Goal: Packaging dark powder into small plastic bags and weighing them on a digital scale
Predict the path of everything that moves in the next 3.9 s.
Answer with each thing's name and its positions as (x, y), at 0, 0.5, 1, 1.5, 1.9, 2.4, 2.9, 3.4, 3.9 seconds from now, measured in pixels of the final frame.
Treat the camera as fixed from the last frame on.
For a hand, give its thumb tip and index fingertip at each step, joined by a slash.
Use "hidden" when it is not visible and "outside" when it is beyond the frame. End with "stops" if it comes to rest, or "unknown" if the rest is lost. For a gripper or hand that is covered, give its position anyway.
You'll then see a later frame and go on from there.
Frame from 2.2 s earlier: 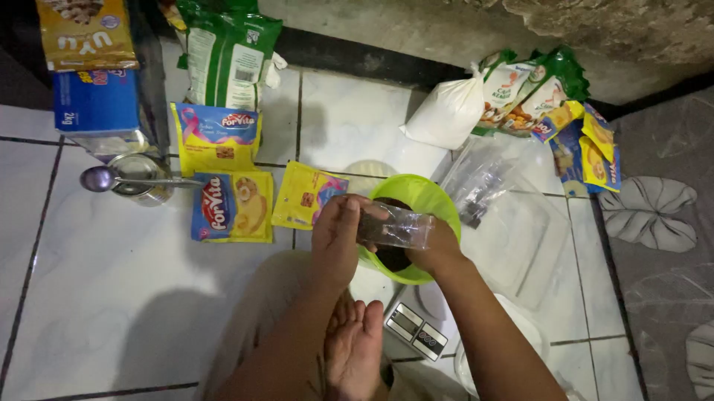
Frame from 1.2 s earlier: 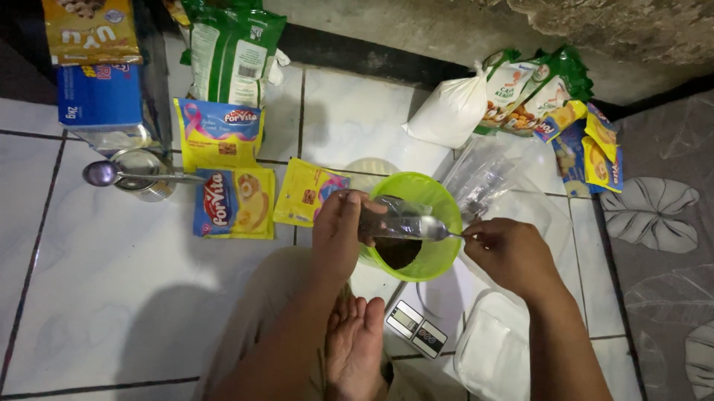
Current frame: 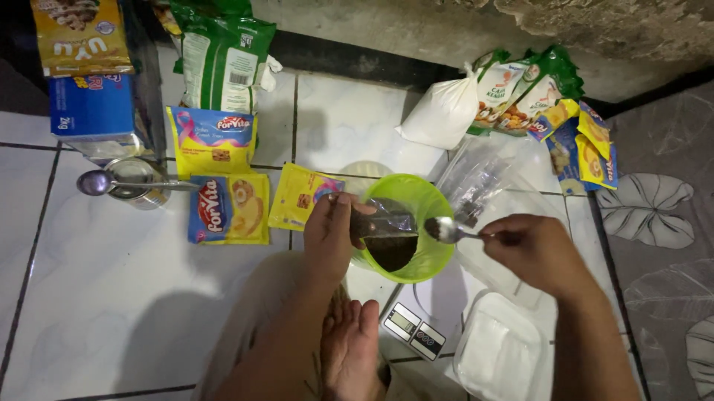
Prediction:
metal spoon: (463, 233) (438, 217) (437, 216) (396, 228) stops
small clear plastic bag: (382, 221) (386, 218) (353, 215) (406, 270) (454, 348) (466, 299) (461, 296) stops
left hand: (339, 198)/(353, 202) (353, 199)/(367, 204) (324, 191)/(343, 195) (372, 250)/(399, 252) (422, 314)/(438, 337) outside outside stops
right hand: (483, 248)/(484, 233) (453, 223)/(453, 215) (464, 229)/(460, 231) (444, 334)/(468, 265) (489, 373)/(482, 360) (502, 307)/(491, 301) (493, 321)/(491, 312) (494, 315)/(484, 312) (492, 316)/(483, 314)

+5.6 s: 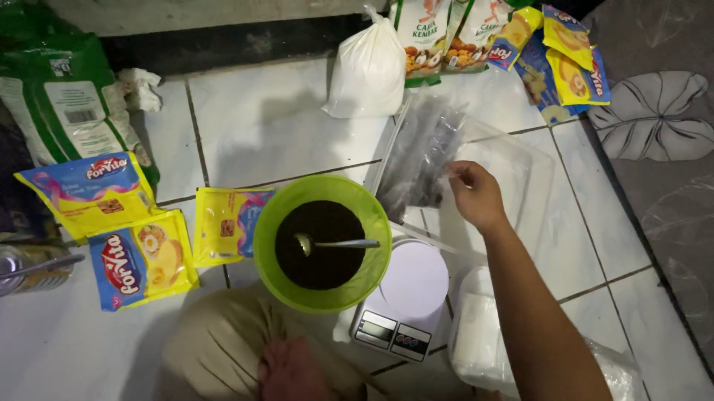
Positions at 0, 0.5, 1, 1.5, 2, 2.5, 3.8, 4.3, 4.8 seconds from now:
small clear plastic bag: hidden hidden hidden hidden hidden hidden hidden outside (413, 376)
right hand: (451, 175)/(449, 169) (413, 206)/(421, 205) (419, 197)/(423, 205) (434, 206)/(443, 210) (436, 206)/(443, 207) (552, 287)/(555, 279) (566, 363)/(557, 363) outside/(439, 388) (436, 398)/(439, 366)

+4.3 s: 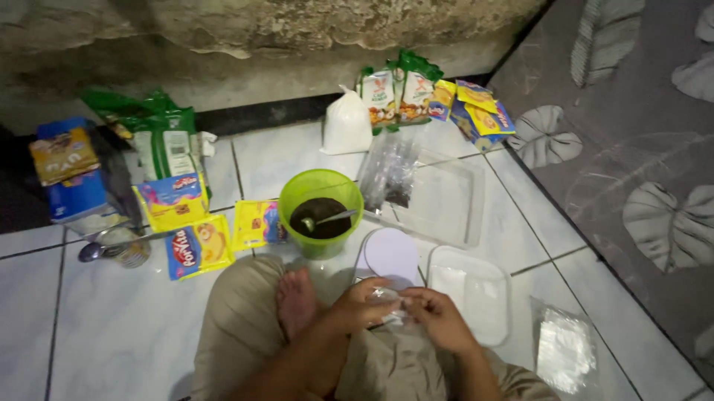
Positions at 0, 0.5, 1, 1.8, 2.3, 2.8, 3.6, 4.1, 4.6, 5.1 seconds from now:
metal spoon: (329, 218) (329, 218) (329, 218) (329, 218) (329, 218) (329, 218) (329, 218) (324, 208) (315, 219) (339, 199)
small clear plastic bag: (390, 305) (384, 287) (385, 289) (397, 302) (395, 305) (388, 293) (269, 187) (260, 206) (269, 195) (286, 193)
left hand: (393, 300)/(389, 284) (385, 293)/(375, 281) (379, 280)/(368, 278) (395, 301)/(401, 293) (389, 299)/(396, 295) (383, 284)/(385, 286) (266, 187)/(267, 187) (251, 200)/(251, 198) (256, 199)/(255, 197) (272, 198)/(274, 196)
right hand: (409, 298)/(402, 292) (400, 297)/(402, 282) (402, 291)/(410, 283) (417, 283)/(394, 293) (421, 284)/(386, 296) (430, 283)/(397, 292) (356, 204)/(351, 198) (337, 201)/(339, 207) (313, 213)/(321, 215) (343, 197)/(345, 203)

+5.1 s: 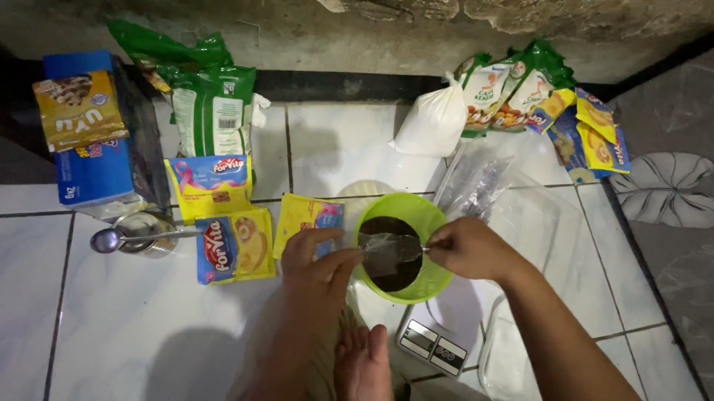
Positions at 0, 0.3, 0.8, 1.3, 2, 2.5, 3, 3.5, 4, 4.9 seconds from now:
metal spoon: (424, 248) (452, 244) (409, 244) (444, 227) (435, 241) (429, 250) (435, 245) (392, 245) (402, 243) hidden
small clear plastic bag: (377, 253) (385, 248) (393, 245) (377, 249) (371, 244) (380, 250) (384, 250) (383, 249) (381, 247) (406, 264)
left hand: (357, 254)/(360, 253) (375, 252)/(378, 251) (374, 249)/(386, 246) (350, 246)/(353, 244) (347, 247)/(351, 245) (363, 249)/(364, 245) (370, 248)/(373, 243) (366, 248)/(371, 244) (355, 247)/(359, 244) (400, 270)/(385, 249)
right hand: (435, 253)/(434, 259) (466, 250)/(454, 252) (434, 253)/(441, 257) (472, 242)/(466, 246) (389, 252)/(396, 253) (443, 253)/(445, 260) (451, 250)/(440, 255) (430, 251)/(429, 257) (439, 248)/(432, 249) (428, 263)/(415, 258)

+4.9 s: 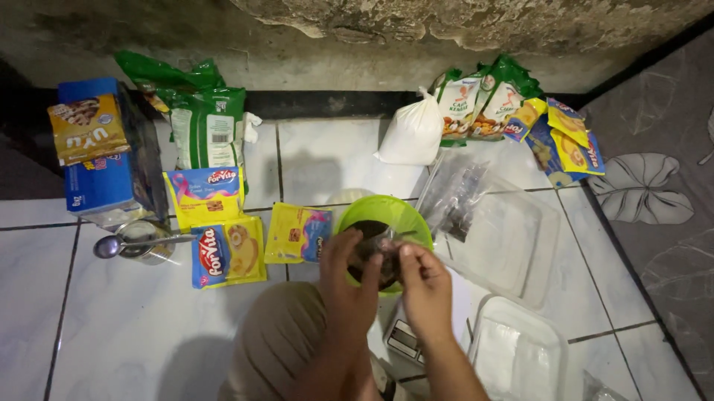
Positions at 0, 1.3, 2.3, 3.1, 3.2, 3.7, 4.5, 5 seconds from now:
small clear plastic bag: (384, 252) (387, 249) (398, 254) (442, 255) (465, 267) (479, 333) (449, 303) (450, 303)
left hand: (377, 256)/(363, 237) (383, 239)/(384, 235) (386, 246)/(387, 242) (348, 248)/(353, 247) (348, 267)/(352, 267) (367, 303)/(364, 311) (361, 292)/(359, 296) (359, 294)/(360, 298)
right hand: (404, 251)/(393, 248) (397, 242)/(396, 231) (396, 262)/(398, 235) (466, 250)/(468, 241) (491, 265)/(491, 259) (494, 322)/(492, 318) (480, 314)/(483, 314) (480, 317)/(480, 315)

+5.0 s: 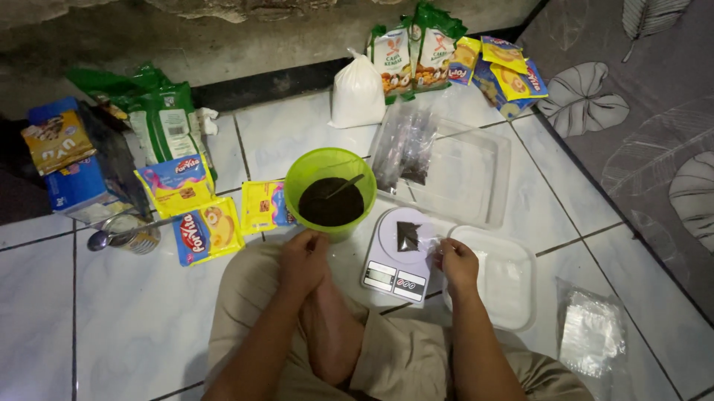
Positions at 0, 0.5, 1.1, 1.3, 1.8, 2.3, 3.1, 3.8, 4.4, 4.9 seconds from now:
small clear plastic bag: (415, 237) (415, 238) (416, 245) (399, 244) (363, 201) (357, 205) (355, 208) (353, 207) (355, 203) (388, 227)
left hand: (322, 237)/(324, 242) (322, 237)/(325, 242) (350, 256)/(347, 242) (387, 250)/(377, 223) (358, 216)/(364, 207) (358, 219)/(364, 215) (359, 220)/(366, 217) (359, 220)/(367, 218) (348, 212)/(351, 198) (365, 231)/(371, 219)
right hand: (442, 242)/(445, 243) (441, 242)/(446, 242) (433, 236)/(431, 247) (433, 235)/(427, 232) (359, 182)/(351, 180) (348, 181)/(338, 184) (345, 182)/(340, 185) (347, 179)/(340, 185) (380, 192)/(366, 184) (412, 209)/(407, 205)

